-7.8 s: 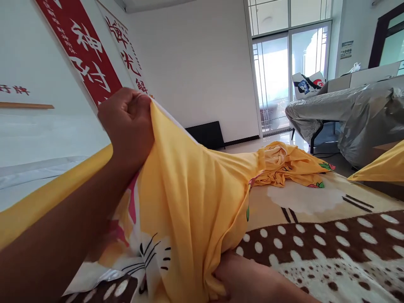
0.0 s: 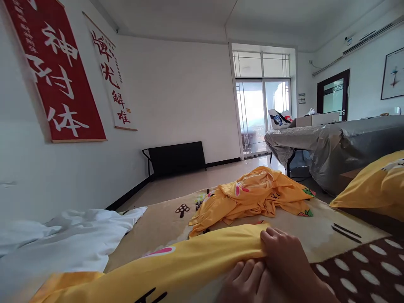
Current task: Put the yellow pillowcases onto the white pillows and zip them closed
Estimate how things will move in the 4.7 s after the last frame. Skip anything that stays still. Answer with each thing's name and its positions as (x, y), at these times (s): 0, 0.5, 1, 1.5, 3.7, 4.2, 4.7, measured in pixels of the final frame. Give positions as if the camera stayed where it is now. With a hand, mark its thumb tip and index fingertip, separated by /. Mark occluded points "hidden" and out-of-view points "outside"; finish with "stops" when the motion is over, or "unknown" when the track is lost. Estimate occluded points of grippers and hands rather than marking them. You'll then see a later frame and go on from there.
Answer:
yellow rabbit-print pillowcase: (183, 269) (176, 294) (185, 283) (177, 284) (175, 294) stops
left hand: (262, 283)/(268, 271) outside (278, 279)/(276, 252) (286, 283)/(279, 250) unknown
right hand: (272, 243)/(264, 246) (285, 252)/(266, 238) (276, 243)/(262, 234) (273, 237)/(261, 235) (275, 235)/(264, 228) (272, 235)/(261, 229) (277, 236)/(263, 227)

